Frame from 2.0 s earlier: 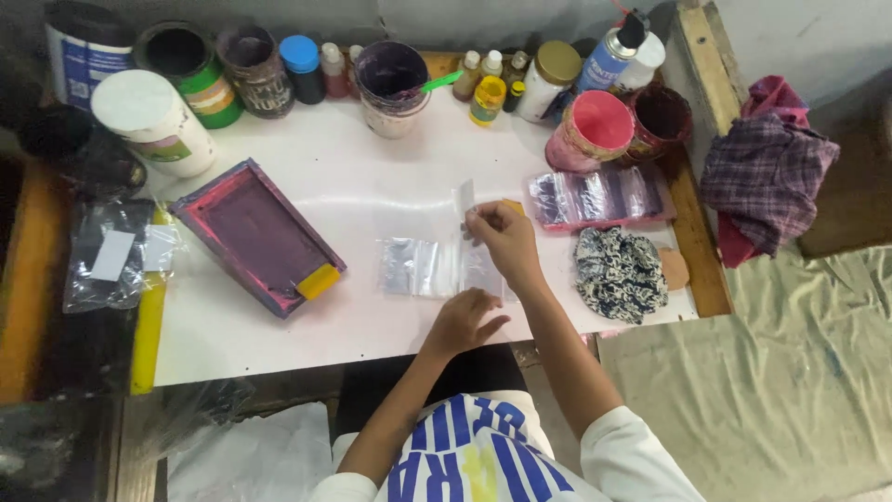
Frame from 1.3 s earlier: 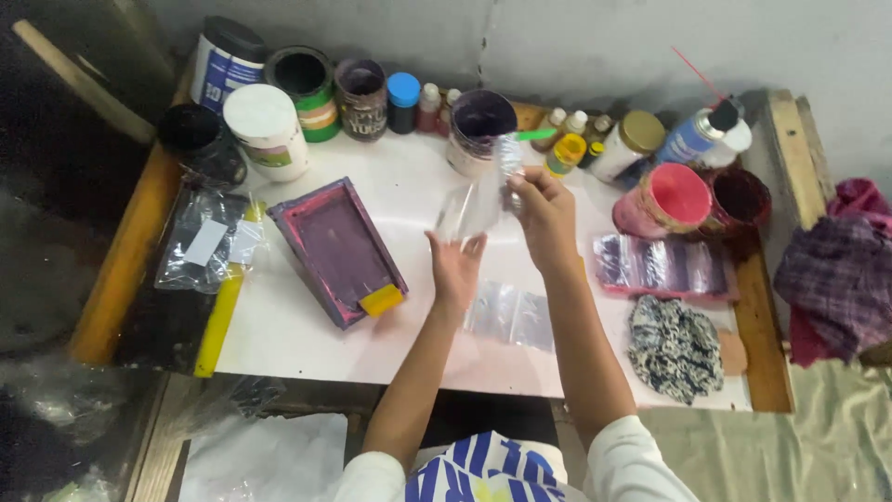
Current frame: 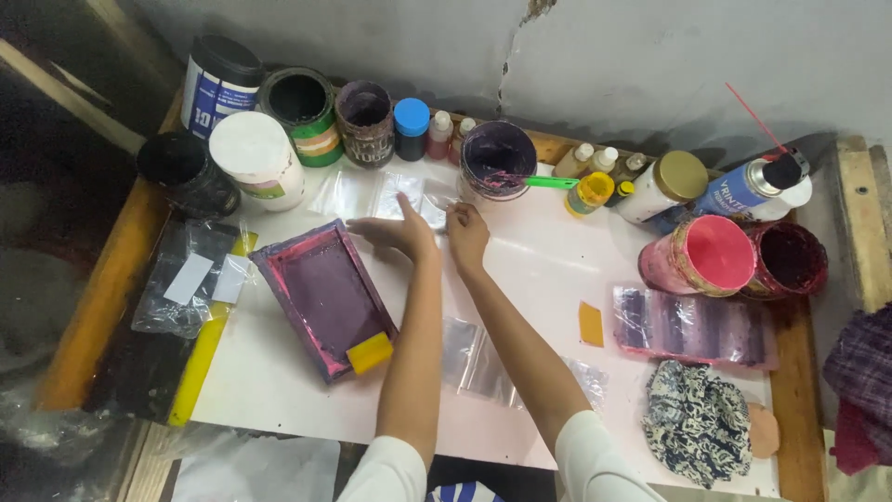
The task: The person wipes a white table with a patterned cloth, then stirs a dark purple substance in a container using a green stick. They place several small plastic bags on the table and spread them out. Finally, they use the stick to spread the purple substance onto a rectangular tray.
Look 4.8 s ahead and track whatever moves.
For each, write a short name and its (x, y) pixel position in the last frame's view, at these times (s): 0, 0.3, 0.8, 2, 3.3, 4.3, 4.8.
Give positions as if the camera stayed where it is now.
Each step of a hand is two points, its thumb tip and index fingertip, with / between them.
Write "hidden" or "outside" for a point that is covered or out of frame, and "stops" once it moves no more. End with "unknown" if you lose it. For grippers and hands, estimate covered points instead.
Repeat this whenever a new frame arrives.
stack of clear plastic bags: (513, 371) (513, 371) (516, 365) (498, 358) (477, 352) stops
left hand: (396, 195)/(350, 219) (464, 259)/(439, 237) (512, 408)/(513, 393) (508, 415)/(504, 407) (507, 409)/(501, 407) (500, 400)/(495, 404) (507, 405)/(505, 406)
right hand: (452, 209)/(455, 202) (467, 231)/(479, 219) (580, 358)/(587, 353) (550, 371)/(566, 354) (522, 359)/(526, 339) (542, 364)/(546, 358) (511, 392)/(512, 385)

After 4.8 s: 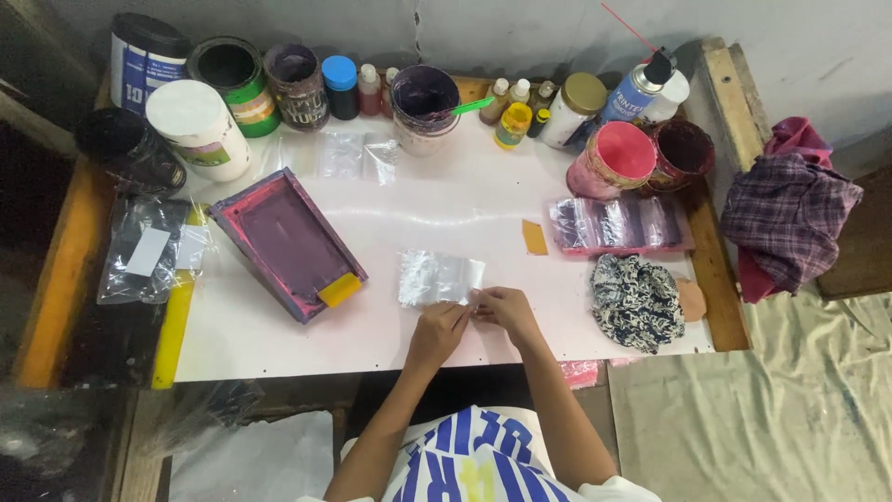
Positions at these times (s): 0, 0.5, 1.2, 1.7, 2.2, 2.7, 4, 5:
stack of clear plastic bags: (440, 280) (445, 281) (457, 283) (467, 296) (440, 295) (449, 253) (169, 352) (236, 296)
left hand: (473, 310)/(471, 312) (474, 316)/(463, 326) (464, 300)/(457, 292) (457, 311)/(451, 281) (426, 304)/(426, 278) (451, 300)/(424, 268) (444, 287)/(442, 286) (437, 212)/(412, 196)
right hand: (473, 296)/(474, 295) (482, 294)/(482, 296) (485, 297)/(496, 284) (475, 304)/(475, 293) (453, 307)/(451, 296) (467, 256)/(472, 245) (211, 368)/(231, 316) (441, 216)/(459, 202)

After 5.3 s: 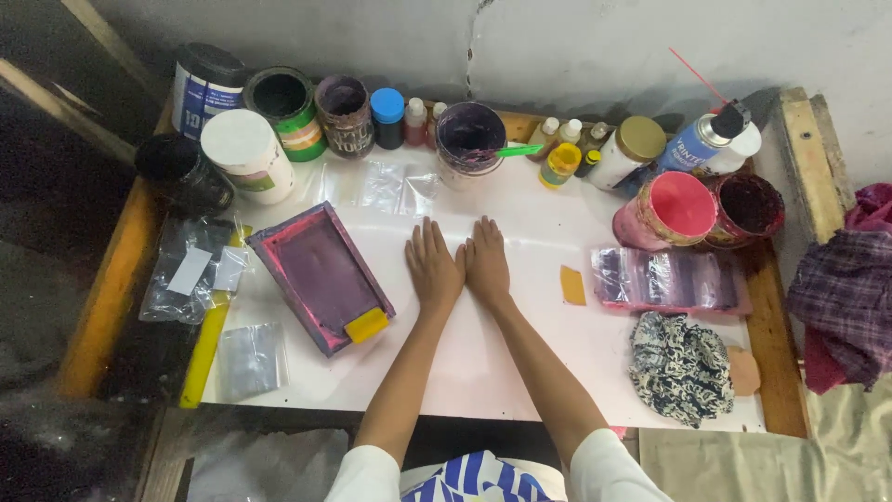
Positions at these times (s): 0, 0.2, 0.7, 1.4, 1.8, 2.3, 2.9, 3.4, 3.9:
strip of clear plastic bags: hidden hidden hidden hidden (438, 219) (453, 215) (465, 231) (483, 249) (498, 265)
left hand: (463, 246)/(436, 225) (462, 248)/(436, 226) (461, 249)/(437, 228) (450, 249)/(450, 242) (438, 215)/(434, 210) (442, 214)/(450, 213) (431, 214)/(429, 210) (428, 233)/(431, 227) (438, 253)/(413, 241)
right hand: (470, 243)/(479, 225) (471, 241)/(478, 225) (470, 241)/(473, 227) (454, 223)/(447, 219) (456, 222)/(452, 220) (458, 220)/(465, 216) (497, 246)/(512, 223) (546, 265)/(557, 246) (560, 265)/(565, 262)

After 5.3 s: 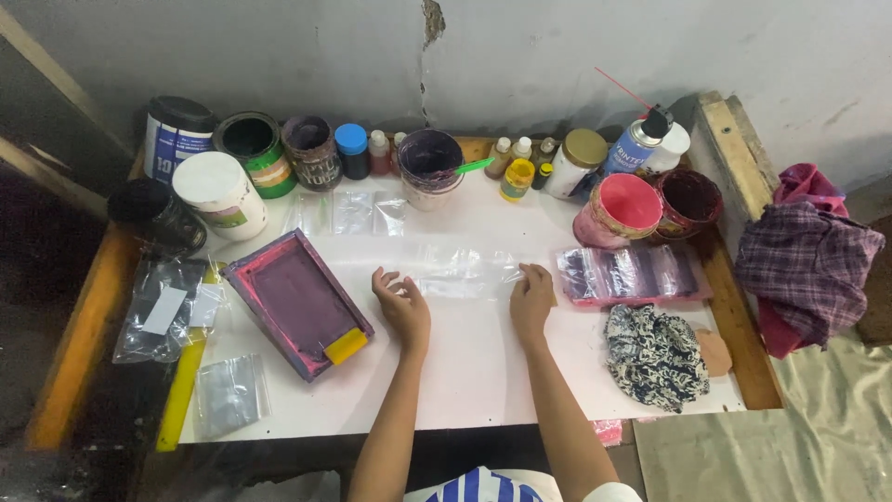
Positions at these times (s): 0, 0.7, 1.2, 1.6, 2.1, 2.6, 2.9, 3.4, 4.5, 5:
left hand: (404, 281)/(379, 270) (438, 286)/(427, 271) (454, 291)/(435, 277) (454, 290)/(435, 275) (442, 256)/(425, 241) (423, 222)/(401, 215) (413, 222)/(384, 214) (454, 304)/(433, 288) (446, 302)/(425, 286) (445, 302)/(428, 285)
right hand: (524, 280)/(521, 266) (520, 285)/(513, 272) (501, 287)/(508, 275) (502, 283)/(511, 271) (502, 285)/(516, 270) (501, 286)/(514, 271) (501, 286)/(513, 271) stops

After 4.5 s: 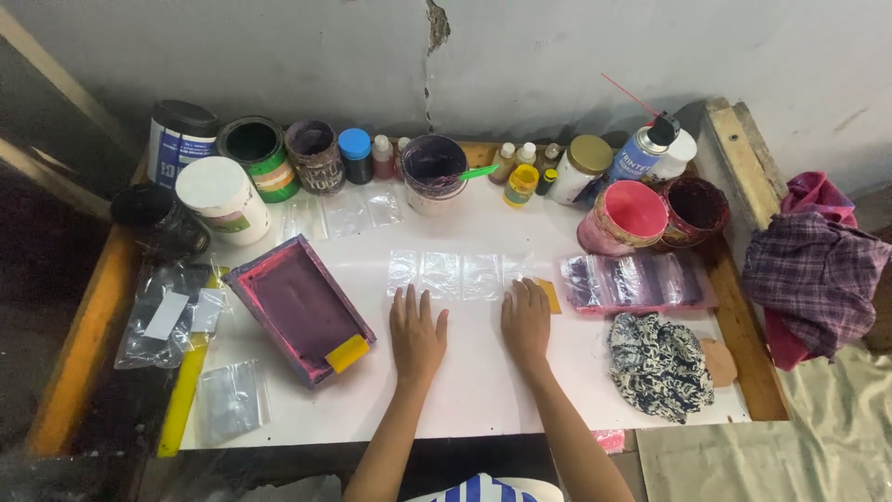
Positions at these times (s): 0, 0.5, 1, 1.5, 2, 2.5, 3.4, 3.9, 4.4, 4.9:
purple rectangular screen tray: (298, 310) (298, 310) (298, 310) (298, 310) (298, 310) (298, 310) (308, 307) (436, 282) (517, 269) (518, 274)
yellow squeegee: (347, 353) (347, 353) (347, 353) (347, 353) (347, 353) (347, 353) (348, 354) (461, 334) (533, 315) (534, 318)
left hand: (446, 310)/(426, 294) (446, 310)/(428, 293) (445, 310)/(429, 293) (444, 310)/(428, 293) (445, 306)/(410, 280) (446, 318)/(426, 291) (308, 369)/(283, 352) (421, 342)/(403, 315) (494, 310)/(484, 286) (498, 312)/(486, 286)
right hand: (510, 294)/(515, 285) (510, 293)/(515, 285) (509, 295)/(514, 286) (510, 293)/(515, 284) (510, 293)/(518, 280) (514, 293)/(514, 279) (377, 346)/(366, 325) (496, 332)/(485, 318) (559, 316)/(559, 306) (559, 318)/(559, 309)

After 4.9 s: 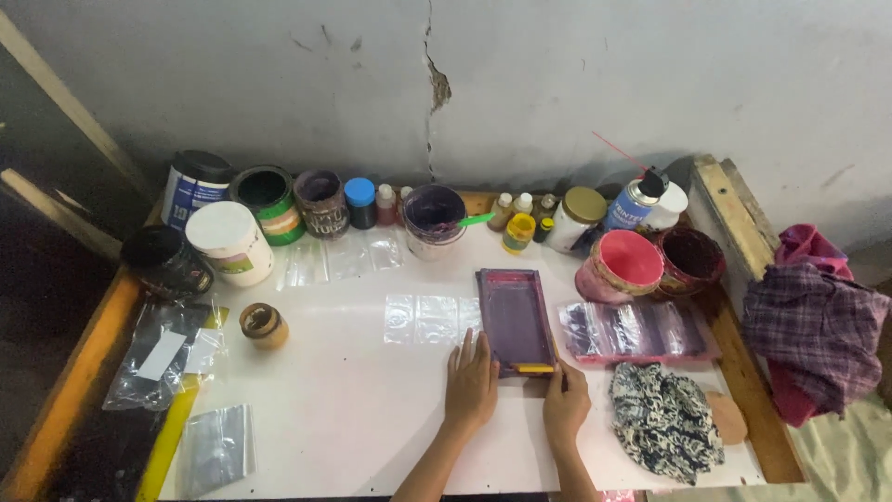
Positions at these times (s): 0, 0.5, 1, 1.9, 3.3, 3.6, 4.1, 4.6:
green-handled spatula: (461, 223) (461, 223) (461, 223) (461, 223) (464, 220) (472, 223) (554, 281) (575, 358)
right hand: (560, 369)/(559, 360) (559, 368)/(558, 359) (562, 368)/(560, 356) (559, 370)/(558, 356) (491, 212)/(481, 216) (512, 228)/(499, 225) (613, 312)/(600, 302) (626, 384)/(607, 374)

